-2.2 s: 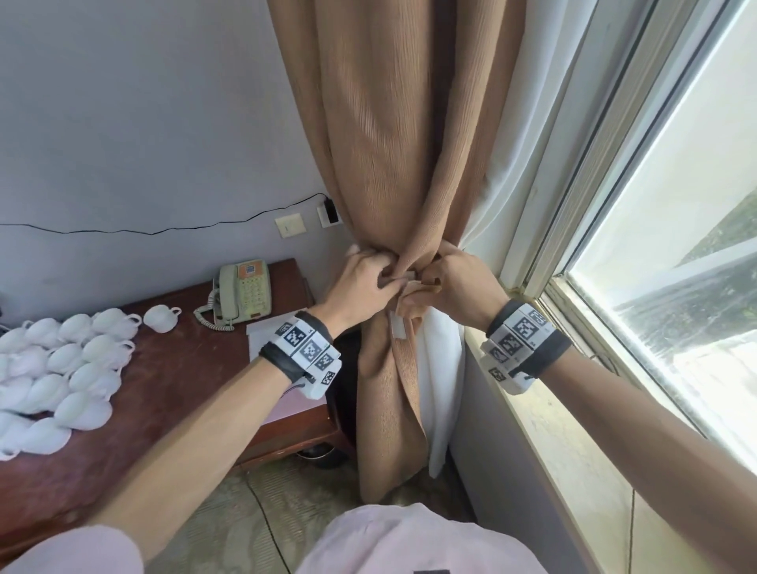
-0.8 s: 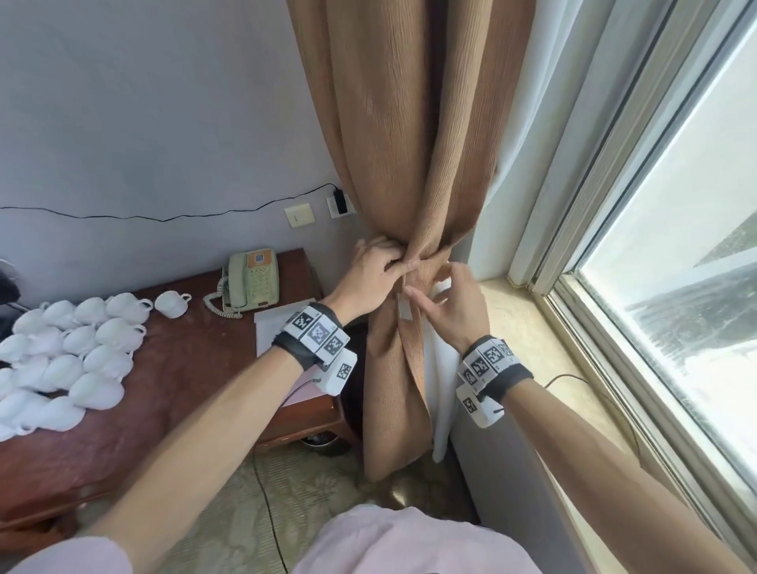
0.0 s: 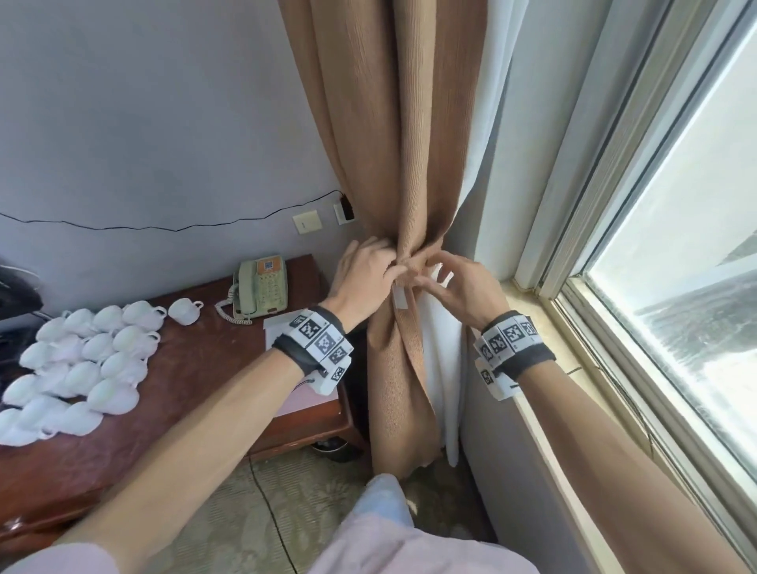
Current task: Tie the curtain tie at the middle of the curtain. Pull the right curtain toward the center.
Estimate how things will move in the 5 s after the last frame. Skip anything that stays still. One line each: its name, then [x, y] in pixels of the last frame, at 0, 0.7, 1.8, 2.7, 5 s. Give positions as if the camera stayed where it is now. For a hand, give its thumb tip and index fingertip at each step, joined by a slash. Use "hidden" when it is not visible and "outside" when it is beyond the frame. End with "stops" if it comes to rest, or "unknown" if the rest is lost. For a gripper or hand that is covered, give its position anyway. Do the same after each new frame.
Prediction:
tan fabric curtain tie: [414, 263] [389, 259] hidden hidden hidden
left hand: [402, 263]/[393, 269] [742, 474]/outside unknown
right hand: [415, 278]/[431, 272] outside unknown

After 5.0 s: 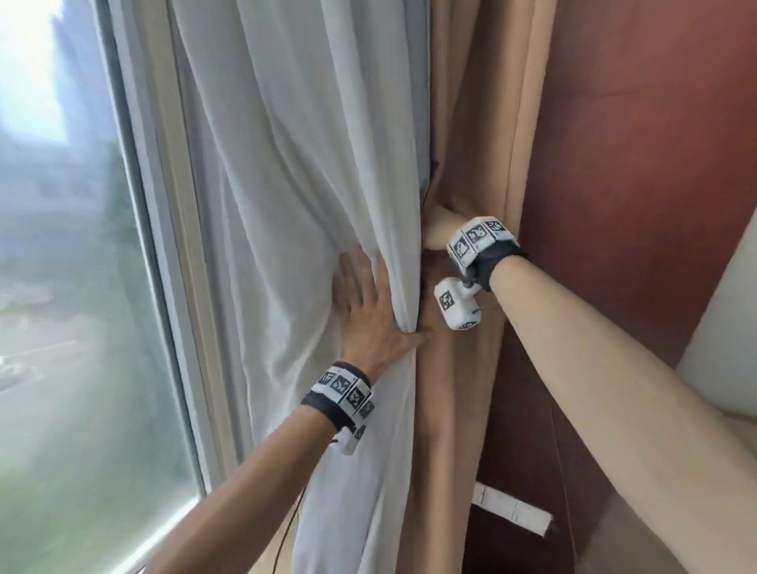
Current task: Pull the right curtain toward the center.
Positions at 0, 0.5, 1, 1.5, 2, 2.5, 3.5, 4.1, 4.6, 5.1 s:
tan curtain: [467, 272] [492, 265] [454, 258] [448, 290] [456, 276] [462, 285] [436, 348] [399, 364] [403, 360] [399, 371]
white sheer curtain: [343, 260] [408, 251] [379, 253] [399, 283] [411, 268] [418, 275] [373, 331] [338, 336] [344, 346] [292, 456]
left hand: [437, 337]/[375, 254] [471, 276]/[424, 216] [436, 258]/[435, 234] [445, 294]/[381, 228] [475, 253]/[413, 204] [475, 262]/[414, 206] [434, 363]/[407, 320] [367, 343]/[338, 310] [397, 370]/[364, 339] [338, 408]/[321, 376]
right hand: [405, 227]/[421, 201] [464, 317]/[521, 278] [396, 329]/[440, 280] [402, 344]/[439, 296] [401, 323]/[418, 293] [415, 340]/[449, 318] [379, 443]/[395, 392] [342, 452]/[358, 435] [336, 480]/[341, 450] [407, 341]/[442, 311]

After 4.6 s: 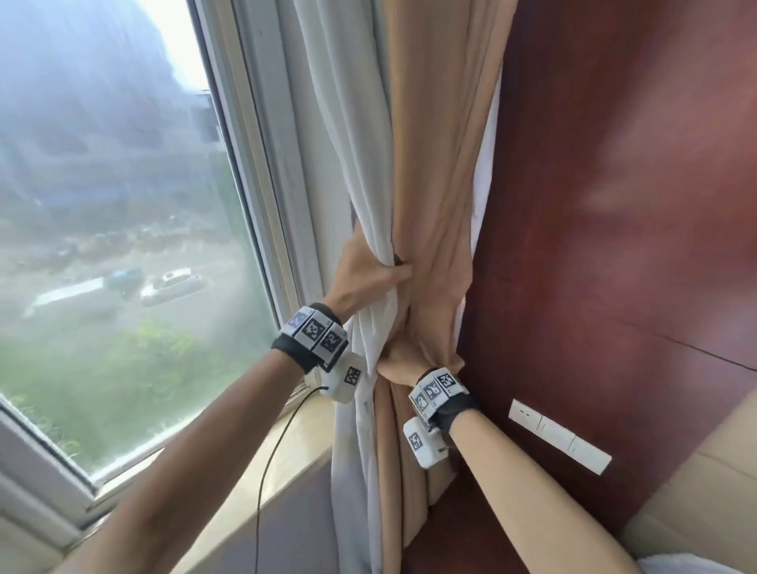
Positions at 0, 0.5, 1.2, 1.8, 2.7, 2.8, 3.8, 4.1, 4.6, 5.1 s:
tan curtain: [432, 260] [416, 265] [445, 237] [398, 230] [419, 247] [410, 251] [415, 284] [401, 304] [390, 326] [404, 331]
white sheer curtain: [376, 243] [341, 324] [397, 320] [349, 294] [352, 306] [342, 308] [356, 314] [336, 323] [334, 354] [322, 390]
left hand: [416, 264]/[393, 236] [354, 286]/[343, 258] [429, 277]/[398, 249] [388, 257]/[360, 246] [422, 271]/[412, 259] [415, 252]/[407, 247] [415, 323]/[406, 306] [389, 344]/[381, 320] [359, 390]/[358, 359] [364, 427]/[339, 407]
right hand: [369, 358]/[380, 339] [430, 238]/[487, 219] [443, 285]/[432, 280] [418, 249]/[409, 259] [375, 314]/[380, 284] [374, 301]/[377, 285] [374, 323]/[389, 291] [364, 400]/[375, 356] [363, 379]/[369, 361] [378, 379]/[386, 370]

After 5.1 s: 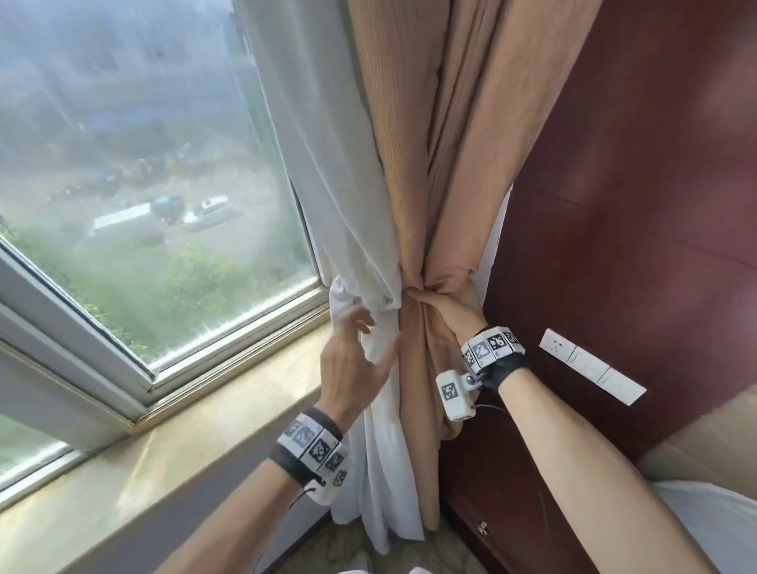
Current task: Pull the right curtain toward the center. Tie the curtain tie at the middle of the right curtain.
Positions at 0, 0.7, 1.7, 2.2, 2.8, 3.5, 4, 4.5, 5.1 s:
tan curtain: [440, 243] [440, 254] [443, 258] [451, 268] [447, 263] [446, 260] [442, 254] [436, 256] [443, 263]
white sheer curtain: [361, 260] [361, 260] [361, 260] [361, 260] [361, 260] [361, 260] [361, 260] [361, 260] [333, 325]
tan fabric curtain tie: hidden hidden hidden hidden hidden hidden [417, 413] [399, 422] [487, 507]
left hand: [393, 334]/[368, 313] [433, 350]/[433, 342] [421, 364]/[408, 365] [418, 353]/[431, 369] [436, 363]/[416, 358] [415, 355]/[413, 330] [398, 341]/[407, 344] [356, 373]/[356, 362] [342, 333]/[262, 297]
right hand: [409, 291]/[418, 283] [408, 292]/[416, 285] [411, 289]/[421, 282] [425, 297]/[426, 287] [426, 289]/[435, 280] [427, 287]/[438, 276] [425, 281]/[435, 276] [418, 282]/[429, 278] [422, 293]/[435, 289]

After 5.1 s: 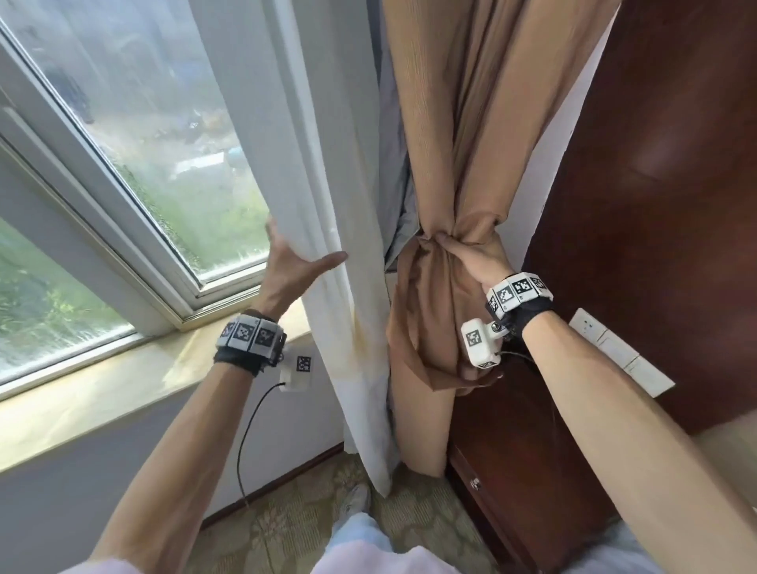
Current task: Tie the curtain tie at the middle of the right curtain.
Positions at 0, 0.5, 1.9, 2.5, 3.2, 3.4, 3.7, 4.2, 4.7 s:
tan curtain: [461, 207] [491, 210] [459, 179] [485, 169] [481, 177] [484, 182] [469, 176] [499, 174] [508, 188]
white sheer curtain: [337, 237] [429, 198] [413, 175] [438, 166] [428, 180] [423, 191] [411, 187] [445, 189] [435, 218]
tan fabric curtain tie: [432, 376] [432, 376] [432, 376] [409, 288] [530, 291] [521, 245] [464, 221] [464, 219] hidden
left hand: [351, 255]/[289, 217] [482, 239]/[476, 202] [447, 210]/[449, 181] [477, 188]/[461, 167] [461, 209]/[454, 188] [466, 222]/[463, 204] [451, 216]/[447, 202] [481, 212]/[470, 204] [372, 264]/[397, 236]
right hand: [436, 234]/[450, 233] [438, 269]/[437, 258] [409, 218]/[420, 238] [412, 282]/[447, 281] [544, 293]/[550, 293] [540, 252]/[541, 252] [479, 239]/[467, 239] [399, 259]/[448, 231] [425, 258]/[454, 230]

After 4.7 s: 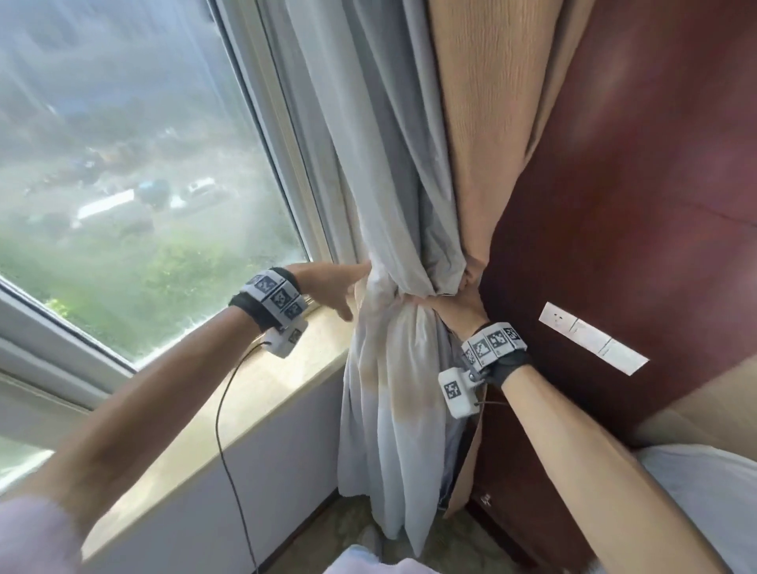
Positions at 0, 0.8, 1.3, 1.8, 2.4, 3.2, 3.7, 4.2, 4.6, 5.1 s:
tan curtain: [479, 213] [513, 203] [474, 210] [452, 216] [456, 218] [447, 207] [427, 213] [424, 221] [427, 227] [428, 233]
white sheer curtain: [408, 254] [418, 259] [378, 256] [386, 260] [390, 257] [385, 252] [380, 277] [376, 285] [383, 290] [378, 285]
tan fabric curtain tie: hidden hidden [291, 355] [380, 312] [410, 325] [424, 314] [419, 329] [418, 333] [410, 336] [415, 330]
left hand: [349, 319]/[368, 279] [372, 289]/[372, 287] [337, 325]/[333, 317] [399, 322]/[405, 324] [423, 334]/[422, 312] [427, 332]/[420, 329] [432, 349]/[429, 347] [418, 343]/[411, 345] [443, 351]/[434, 351] [424, 347]/[419, 346]
right hand: [406, 300]/[430, 264] [426, 312]/[444, 274] [403, 286]/[428, 254] [402, 296]/[416, 274] [400, 297]/[410, 285] [439, 319]/[433, 306] [425, 325]/[433, 320] [420, 326]/[430, 324] [428, 329]/[423, 326] [418, 325]/[421, 326]

